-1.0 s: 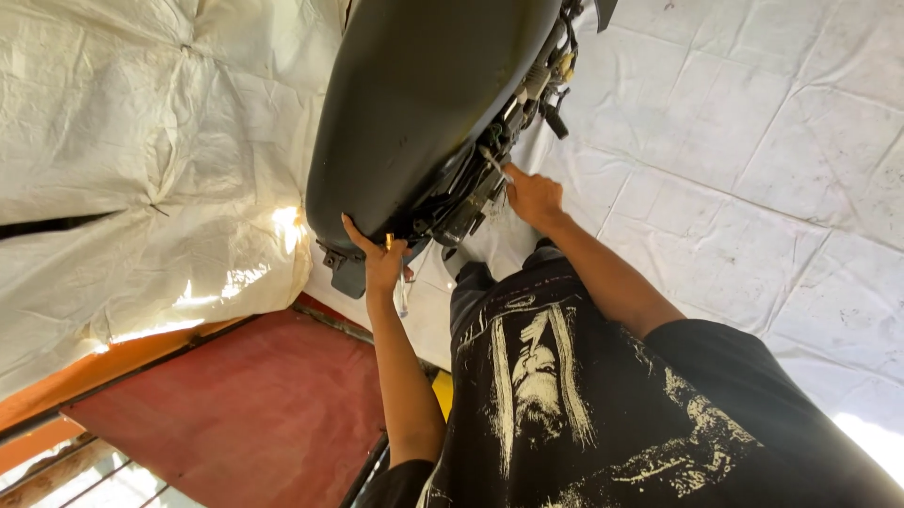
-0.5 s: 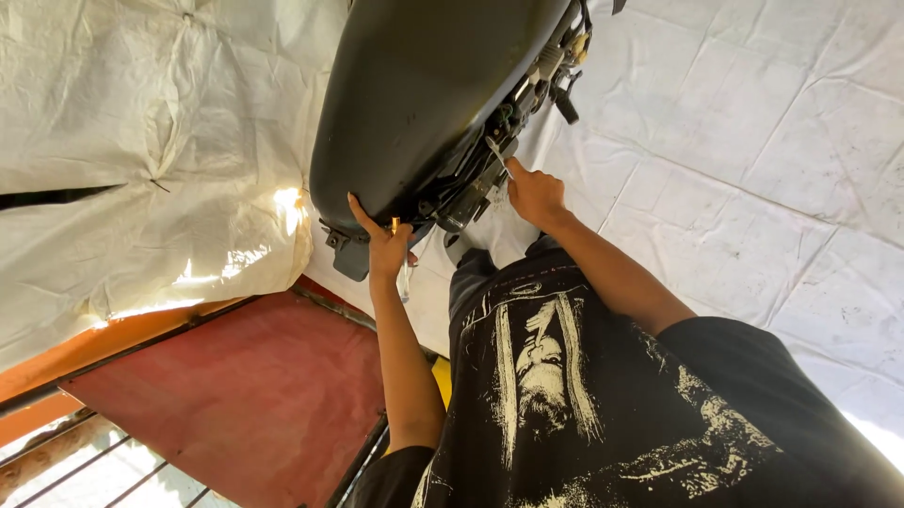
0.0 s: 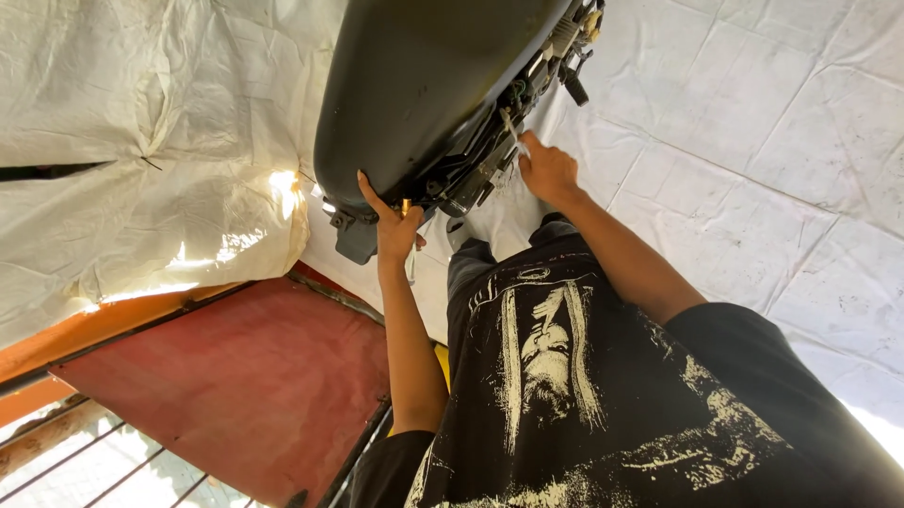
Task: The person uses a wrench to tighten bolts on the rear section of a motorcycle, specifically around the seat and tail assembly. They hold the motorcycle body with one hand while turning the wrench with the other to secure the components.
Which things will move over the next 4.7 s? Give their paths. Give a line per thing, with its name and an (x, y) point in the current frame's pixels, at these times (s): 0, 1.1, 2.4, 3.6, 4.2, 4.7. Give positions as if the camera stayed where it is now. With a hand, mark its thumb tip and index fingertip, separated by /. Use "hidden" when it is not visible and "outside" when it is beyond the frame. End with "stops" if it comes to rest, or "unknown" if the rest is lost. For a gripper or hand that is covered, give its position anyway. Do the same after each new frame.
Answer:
silver wrench: (514, 133) (502, 173) (476, 183) (472, 187) (469, 181) (461, 187)
hand tool with gold end: (410, 234) (424, 221) (415, 249) (426, 246) (381, 206) (375, 197)
left hand: (413, 215)/(357, 180) (433, 222)/(411, 163) (429, 214)/(432, 239) (455, 196)/(448, 221) (401, 189)/(396, 162) (391, 189)/(400, 174)
right hand: (522, 158)/(520, 146) (499, 191)/(506, 178) (483, 206)/(483, 194) (479, 213)/(478, 199) (473, 203)/(472, 190) (470, 207)/(467, 193)

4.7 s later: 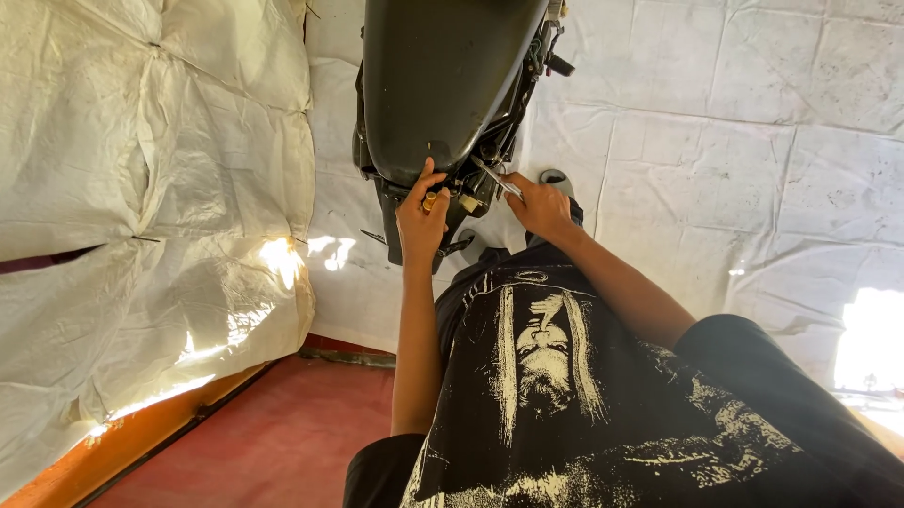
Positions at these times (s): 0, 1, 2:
silver wrench: (497, 179) (497, 150) (478, 153)
hand tool with gold end: (427, 206) (434, 208) (457, 215)
left hand: (441, 194)/(446, 177) (445, 197)/(446, 180) (469, 209)/(463, 193)
right hand: (511, 196)/(504, 183) (496, 178)/(497, 174) (480, 171)/(485, 172)

